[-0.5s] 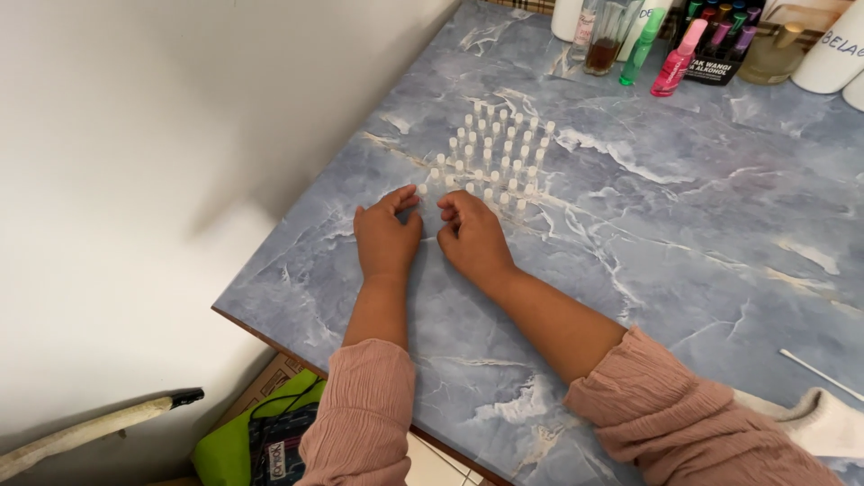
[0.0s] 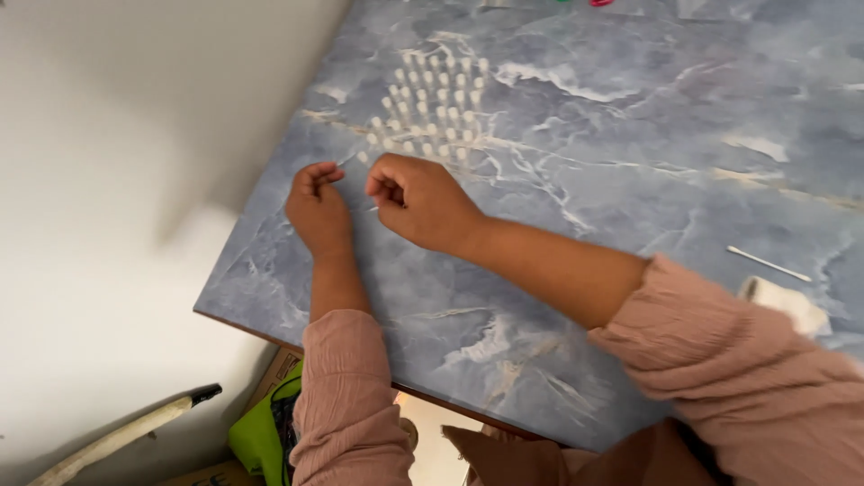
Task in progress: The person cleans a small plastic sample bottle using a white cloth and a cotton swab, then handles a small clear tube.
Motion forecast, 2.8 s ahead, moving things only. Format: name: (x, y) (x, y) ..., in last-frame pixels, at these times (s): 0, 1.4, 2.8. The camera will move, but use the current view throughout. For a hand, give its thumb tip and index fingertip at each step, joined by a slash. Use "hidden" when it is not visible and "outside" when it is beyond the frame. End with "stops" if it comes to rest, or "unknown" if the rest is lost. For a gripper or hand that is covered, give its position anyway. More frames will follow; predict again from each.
left hand: (319, 187)/(334, 169) (789, 231)/(819, 186) outside
right hand: (381, 200)/(374, 192) (794, 227)/(799, 204) (860, 215)/outside

